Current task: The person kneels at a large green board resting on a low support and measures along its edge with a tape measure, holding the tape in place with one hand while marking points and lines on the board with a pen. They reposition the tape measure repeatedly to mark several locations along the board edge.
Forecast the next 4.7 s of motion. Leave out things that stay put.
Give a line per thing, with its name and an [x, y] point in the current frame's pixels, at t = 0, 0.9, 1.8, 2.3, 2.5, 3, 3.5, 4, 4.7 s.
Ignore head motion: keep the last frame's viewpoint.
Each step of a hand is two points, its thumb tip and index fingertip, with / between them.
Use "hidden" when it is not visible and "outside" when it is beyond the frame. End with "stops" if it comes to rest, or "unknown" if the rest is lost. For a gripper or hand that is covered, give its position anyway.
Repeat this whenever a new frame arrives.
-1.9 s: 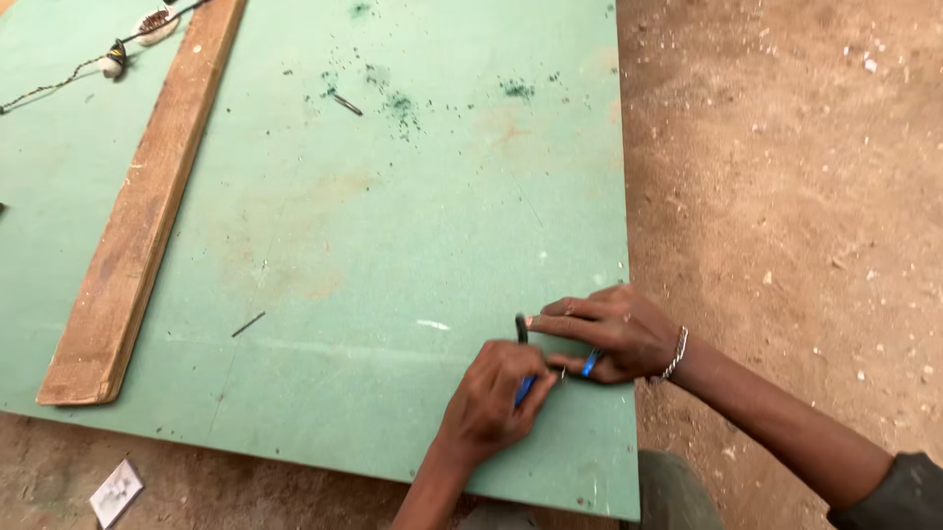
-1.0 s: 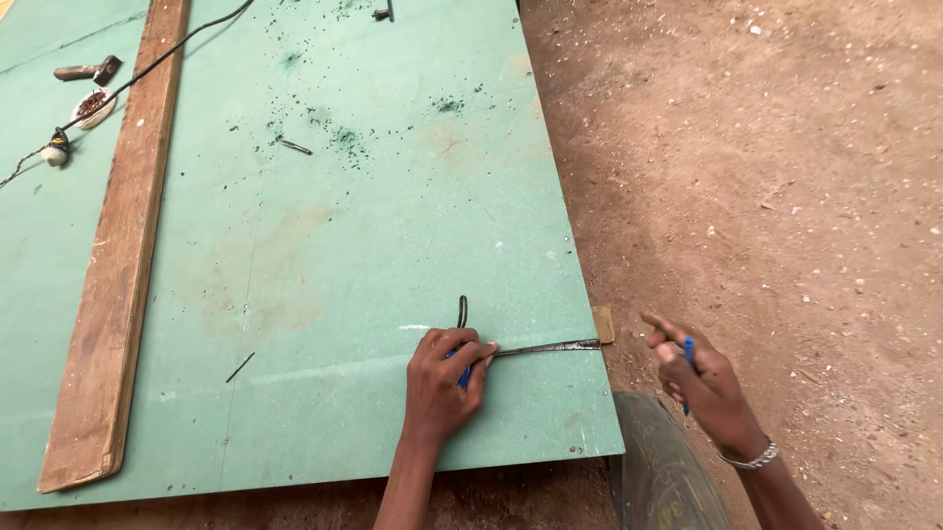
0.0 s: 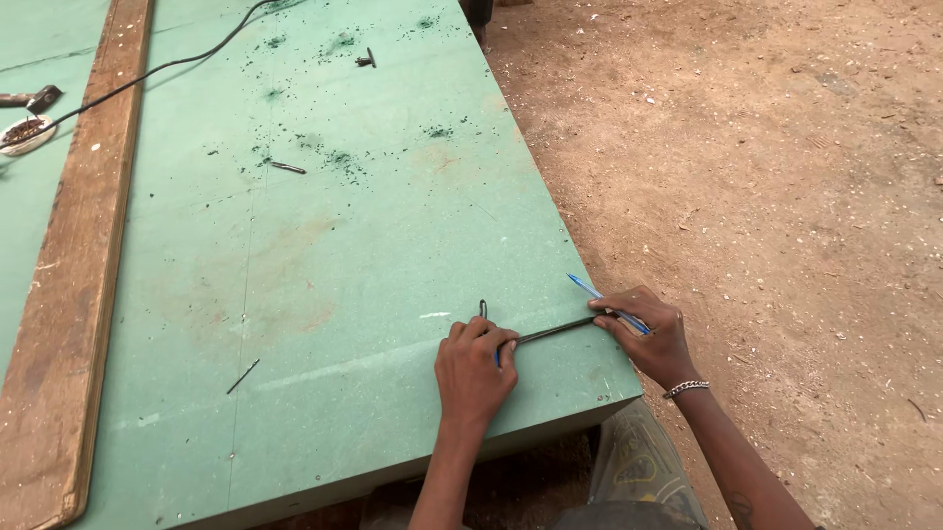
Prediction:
blue tape measure: [492, 355] [381, 384] [396, 397] stops
blue ballpoint pen: [609, 303] [706, 273] [791, 328] [669, 362] [603, 394] [620, 408] [601, 384] [613, 375] [625, 368]
left hand: [508, 344]/[510, 336] [409, 367]/[406, 360] [422, 378]/[424, 374] [425, 374]/[428, 367] [426, 372]/[430, 365] [426, 371]/[430, 362] [428, 370]/[430, 364] stops
right hand: [595, 320]/[590, 302] [686, 280]/[685, 270] [815, 317]/[778, 321] [639, 346]/[619, 330] [565, 381]/[554, 370] [568, 398]/[575, 389] [564, 384]/[561, 381] [577, 367]/[577, 361] [582, 359]/[582, 345]

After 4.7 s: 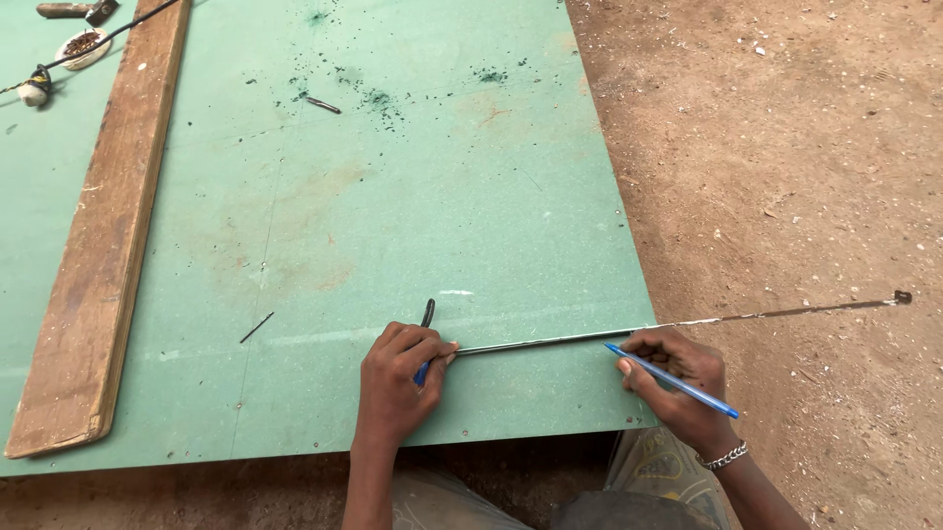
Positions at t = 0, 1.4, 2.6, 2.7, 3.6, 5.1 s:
blue tape measure: [420, 370] [406, 382] stops
blue ballpoint pen: [672, 380] [626, 362] [715, 383] [710, 377] [697, 359] [690, 369]
left hand: [450, 354]/[450, 349] [428, 369]/[431, 364] stops
right hand: [623, 361]/[624, 345] [585, 363]/[587, 359] [668, 355]/[670, 345] [660, 355]/[664, 344] [649, 353]/[650, 346] [642, 359]/[641, 348]

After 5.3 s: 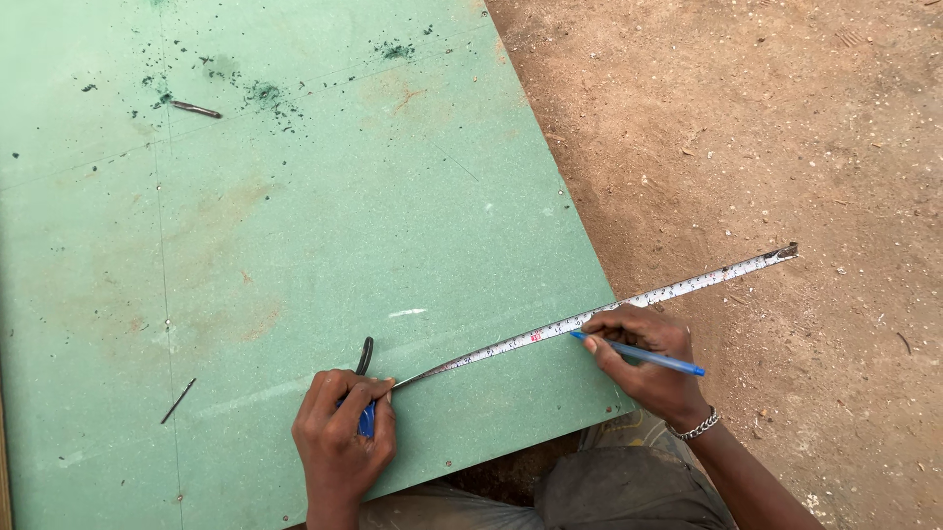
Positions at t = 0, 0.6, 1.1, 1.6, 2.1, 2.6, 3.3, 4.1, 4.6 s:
blue tape measure: [362, 414] [364, 415] [364, 416] [363, 414] [363, 419] [362, 420] [363, 417] [359, 409] [349, 398]
blue ballpoint pen: [638, 353] [637, 344] [635, 342] [635, 336] [593, 357] [594, 358] [593, 352] [714, 377] [714, 370]
left hand: [384, 394]/[384, 388] [384, 397]/[387, 388] [384, 397]/[386, 388] [383, 394]/[385, 388] [383, 400]/[386, 389] [383, 398]/[386, 392] [383, 398]/[387, 385] [379, 389]/[383, 379] [367, 378]/[373, 369]
right hand: [593, 341]/[590, 328] [591, 341]/[588, 332] [590, 342]/[585, 331] [587, 335]/[583, 319] [554, 359]/[549, 346] [554, 359]/[551, 346] [558, 357]/[555, 345] [694, 355]/[676, 337] [741, 471]/[739, 468]

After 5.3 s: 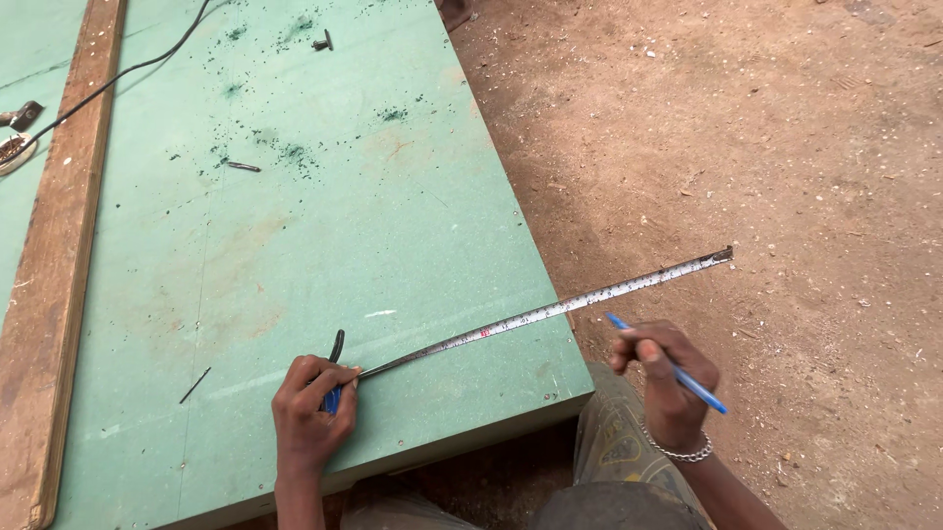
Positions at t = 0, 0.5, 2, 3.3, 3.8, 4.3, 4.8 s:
blue tape measure: [329, 397] [337, 398] [345, 401] [340, 391] [340, 395] [347, 398] [485, 403]
blue ballpoint pen: [666, 364] [574, 345] [605, 373] [608, 361] [607, 364] [594, 330] [534, 379]
left hand: [352, 376]/[354, 368] [356, 380]/[358, 374] [364, 382]/[365, 379] [362, 375]/[361, 367] [373, 384]/[356, 351] [372, 389]/[352, 362] [521, 426]/[478, 360]
right hand: [645, 338]/[626, 328] [552, 333]/[545, 324] [582, 352]/[581, 344] [588, 346]/[587, 326] [588, 348]/[589, 330] [564, 323]/[564, 304] [502, 421]/[521, 374]

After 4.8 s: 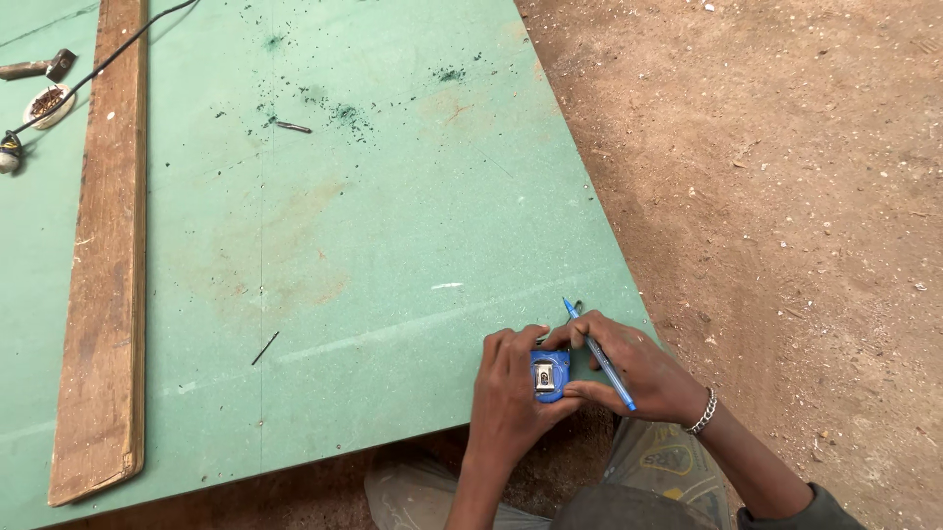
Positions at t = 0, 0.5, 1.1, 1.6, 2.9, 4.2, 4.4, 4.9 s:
blue tape measure: [547, 375] [486, 383] [481, 407] stops
blue ballpoint pen: [600, 355] [722, 325] [698, 358] [726, 379] [692, 365] [706, 367] [694, 368] [711, 356]
left hand: [578, 398]/[539, 333] [506, 375]/[501, 359] [500, 392]/[498, 388] [496, 396]/[492, 394] [501, 401]/[499, 397] stops
right hand: [566, 394]/[586, 349] [667, 338]/[699, 322] [645, 351]/[662, 350] [735, 386]/[685, 343] [648, 368]/[646, 359] [663, 372]/[658, 359] [649, 370]/[643, 359] [665, 356]/[658, 345]

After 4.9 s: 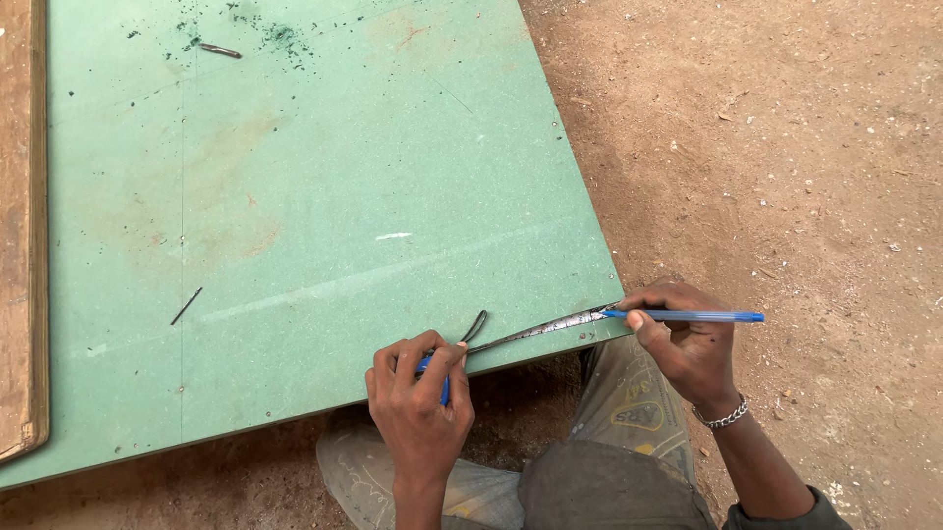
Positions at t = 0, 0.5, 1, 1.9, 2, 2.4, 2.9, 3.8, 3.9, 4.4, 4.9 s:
blue ballpoint pen: [682, 315] [691, 324] [685, 329] [680, 326] [678, 325] [673, 325] [670, 327] [668, 322] [664, 331] [675, 326] [679, 326]
right hand: [633, 315]/[628, 304] [642, 318]/[638, 304] [636, 327]/[629, 317] [630, 326]/[626, 320] [629, 327]/[624, 321] [626, 328]/[621, 320] [621, 329]/[616, 319] [630, 297]/[625, 281] [623, 305]/[626, 286] [621, 317]/[630, 293] [627, 314]/[635, 294]

